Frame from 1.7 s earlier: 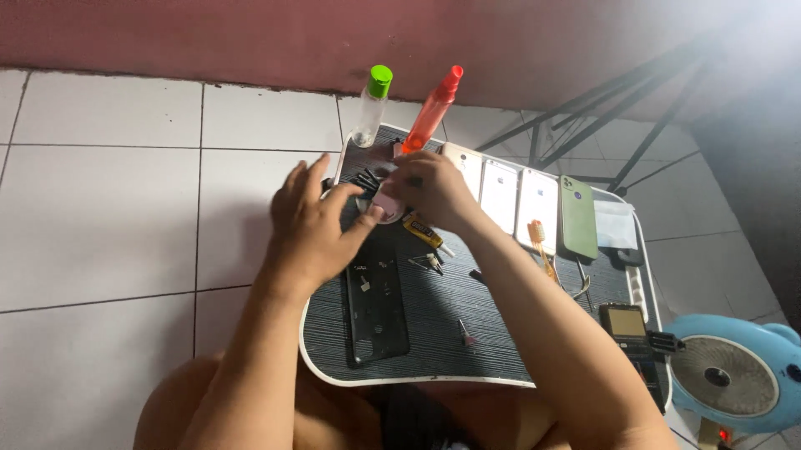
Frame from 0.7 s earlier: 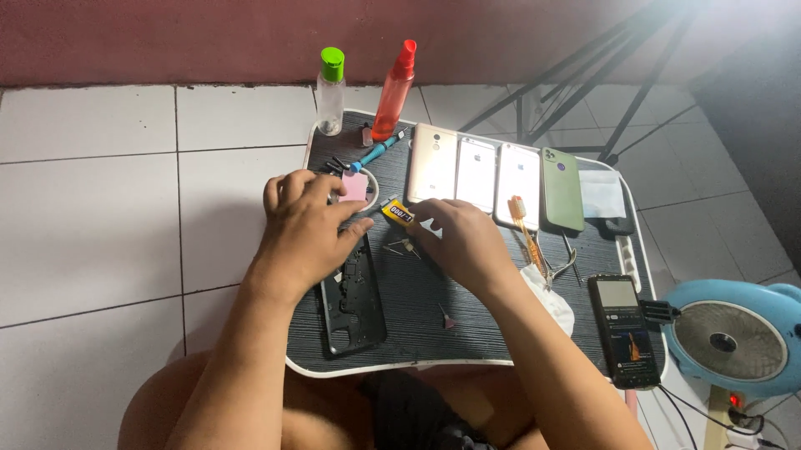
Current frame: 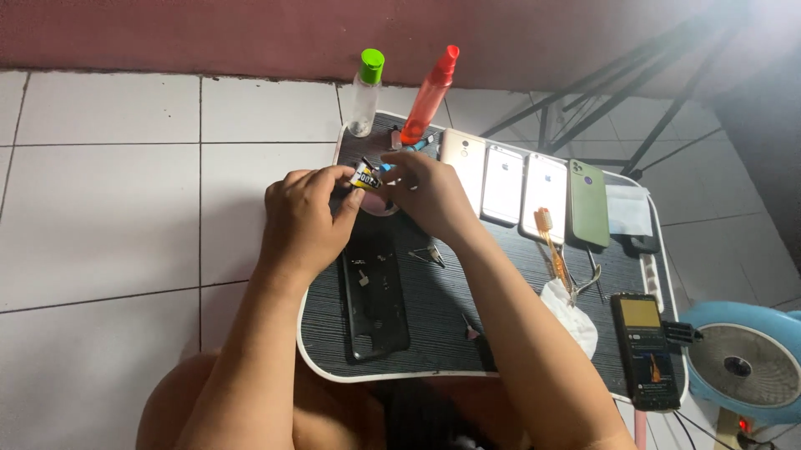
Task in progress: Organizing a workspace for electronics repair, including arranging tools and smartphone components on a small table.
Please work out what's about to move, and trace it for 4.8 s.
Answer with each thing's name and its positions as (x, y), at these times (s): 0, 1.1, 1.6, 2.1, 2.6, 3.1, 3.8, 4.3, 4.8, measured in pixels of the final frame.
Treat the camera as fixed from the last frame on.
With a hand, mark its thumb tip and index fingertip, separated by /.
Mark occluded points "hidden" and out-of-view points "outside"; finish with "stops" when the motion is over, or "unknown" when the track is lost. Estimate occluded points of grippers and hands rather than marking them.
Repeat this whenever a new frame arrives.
yellow and silver glue tube: (370, 179) (378, 210) (373, 206) stops
red spray bottle: (429, 99) (429, 99) (429, 99) (429, 99) (429, 99) (435, 104) (431, 116) stops
clear bottle with green cap: (365, 94) (365, 94) (365, 94) (365, 94) (365, 94) (365, 94) (381, 108) stops
black phone back cover: (374, 304) (374, 304) (374, 304) (374, 304) (374, 304) (374, 304) (374, 304) (374, 304) (383, 279)
left hand: (356, 193)/(350, 174) (354, 181)/(346, 161) (385, 201)/(365, 157) (362, 218)/(357, 196) (371, 202)/(355, 186) (334, 134)/(315, 114) (375, 88)/(366, 85) (383, 112)/(350, 83) (440, 314)/(384, 253)
right hand: (390, 188)/(383, 159) (392, 172)/(401, 157) (398, 194)/(397, 171) (401, 202)/(399, 191) (427, 154)/(430, 144) (420, 130)/(423, 115) (411, 151)/(427, 117) (572, 288)/(601, 235) (630, 430)/(623, 402)

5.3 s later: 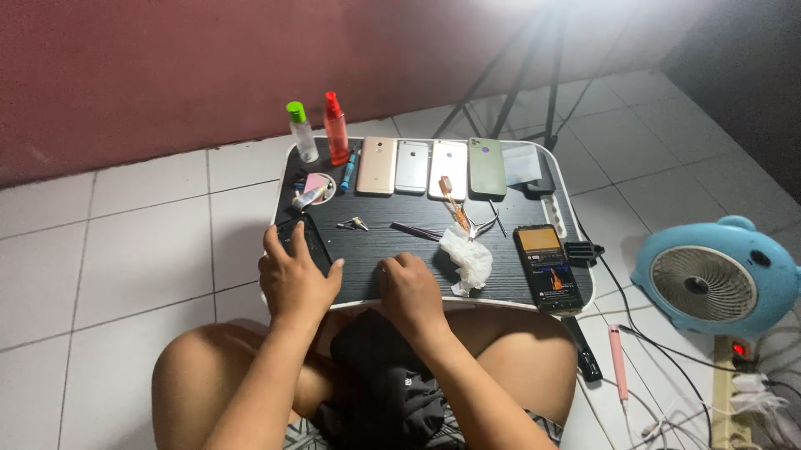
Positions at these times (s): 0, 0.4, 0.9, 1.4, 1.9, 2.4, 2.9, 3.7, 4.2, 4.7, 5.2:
black phone back cover: (312, 244) (313, 252) (360, 232) (368, 212) stops
pink cone grinding bit: hidden hidden hidden (438, 273) (423, 264) (390, 250) (408, 244) (416, 254) (420, 260) (422, 262) (426, 268)
left hand: (336, 266)/(297, 227) (318, 293)/(302, 242) (335, 288)/(353, 231) (340, 226)/(365, 217) (343, 217)/(349, 218) (364, 208)/(368, 196) (331, 216)/(332, 215) (376, 221)/(369, 222) (338, 220)/(334, 225) (337, 219)/(333, 224) (385, 222)/(387, 223)
right hand: (383, 279)/(382, 270) (411, 266)/(406, 272) (444, 277)/(440, 278) (443, 245)/(424, 247) (436, 234)/(414, 237) (414, 212)/(382, 225) (417, 215)/(399, 217) (392, 225)/(383, 219) (426, 235)/(413, 233) (428, 237)/(415, 236) (441, 246)/(425, 241)

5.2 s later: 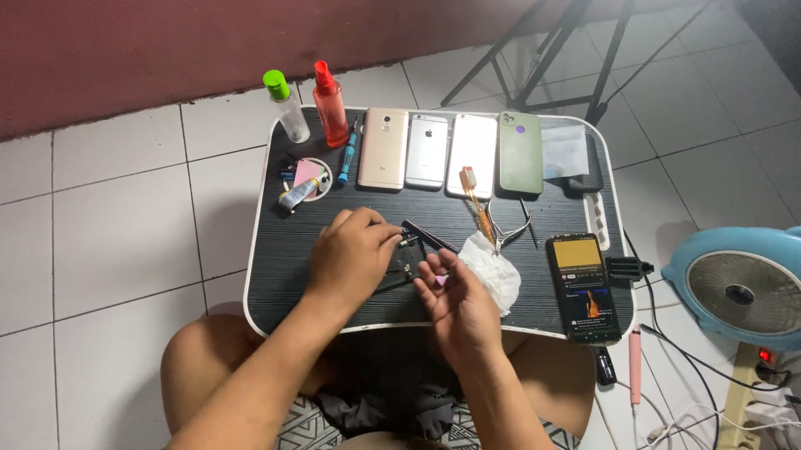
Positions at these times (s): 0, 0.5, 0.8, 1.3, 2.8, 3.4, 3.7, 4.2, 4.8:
black phone back cover: (400, 260) (400, 260) (400, 260) (400, 260) (400, 260) (361, 270) (320, 278) stops
pink cone grinding bit: (441, 280) (448, 285) (423, 281) (432, 289) hidden hidden hidden hidden hidden
left hand: (394, 237)/(396, 237) (397, 239)/(391, 241) (415, 271)/(407, 270) (361, 219)/(360, 216) (374, 285)/(413, 270) (352, 301)/(329, 241) (349, 297)/(320, 232) (330, 289)/(322, 278) (350, 295)/(333, 247)
right hand: (460, 262)/(440, 252) (465, 267)/(445, 258) (447, 261)/(423, 254) (454, 267)/(427, 260) (428, 277)/(406, 274) (404, 335)/(388, 334) (409, 312)/(403, 302) (363, 247)/(360, 249) (363, 248)/(349, 242)

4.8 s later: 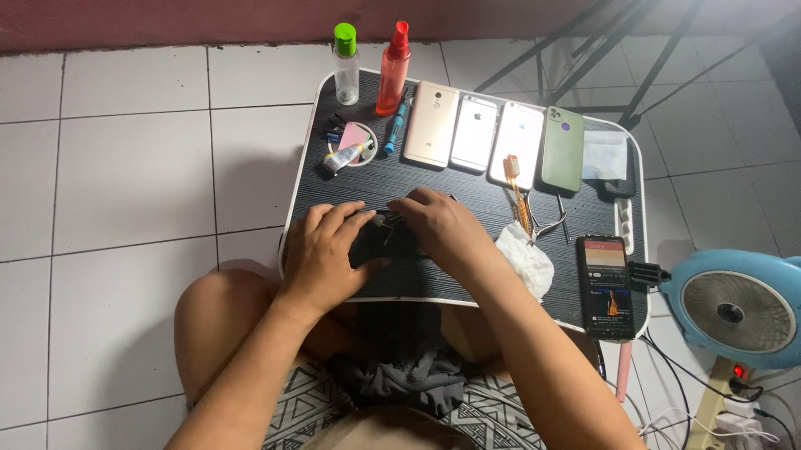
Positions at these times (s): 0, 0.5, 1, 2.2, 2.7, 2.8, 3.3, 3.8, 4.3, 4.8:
black phone back cover: (400, 235) (431, 229) (432, 210) (428, 218) (433, 209) (433, 208) (443, 207) (440, 199) (426, 198) (426, 198)
dark tweezers: (471, 217) (471, 217) (473, 201) (477, 214) (492, 196) (493, 191) (477, 183) stops
crumpled white tissue: (527, 260) (527, 260) (527, 260) (527, 260) (527, 260) (527, 260) (527, 260) (527, 260) (526, 275) (471, 264)
orange toothbrush: (518, 194) (518, 194) (518, 194) (518, 194) (518, 194) (518, 194) (518, 194) (529, 185) (541, 182) (595, 183)
left hand: (384, 263)/(374, 214) (391, 251)/(384, 216) (391, 222)/(387, 196) (395, 233)/(388, 199) (402, 223)/(398, 187) (404, 222)/(401, 187) (427, 221)/(432, 181) (427, 213)/(426, 173) (504, 296)/(516, 262) (457, 279)/(471, 258)
right hand: (409, 218)/(396, 210) (467, 254)/(471, 226) (459, 232)/(466, 219) (504, 231)/(505, 221) (503, 222)/(509, 224) (505, 218)/(511, 220) (507, 193)/(510, 189) (525, 210)/(532, 208) (529, 208)/(540, 201) (578, 215)/(563, 210)

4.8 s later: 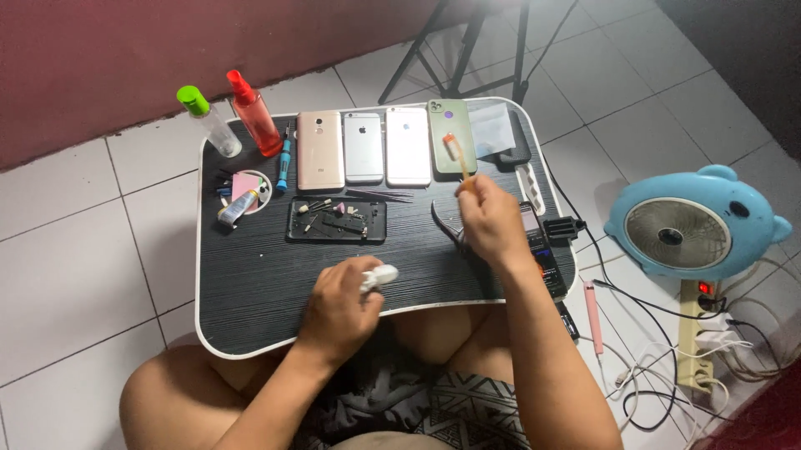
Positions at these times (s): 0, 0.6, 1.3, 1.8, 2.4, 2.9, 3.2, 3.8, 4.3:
crumpled white tissue: (378, 276) (327, 296) (327, 300) (311, 303) (317, 302) (309, 298) (283, 301) (244, 319) hidden
orange toothbrush: (462, 166) (424, 221) (402, 224) stops
dark gray case: (514, 155) (514, 155) (514, 155) (514, 155) (516, 149) (530, 138) (525, 151) (354, 177) (314, 213)
left hand: (372, 294)/(377, 270) (353, 269)/(336, 312) (357, 268)/(356, 286) (357, 268)/(355, 287) (355, 275)/(354, 290) (355, 276)/(354, 291) (344, 264)/(346, 288) (289, 270)/(326, 275) (295, 273)/(322, 283)
right hand: (463, 199)/(453, 198) (417, 230)/(423, 227) (466, 195)/(474, 197) (486, 202)/(492, 205) (518, 147)/(522, 136) (520, 159)/(554, 130) (516, 178)/(554, 136) (364, 205)/(373, 159) (335, 244)/(332, 183)

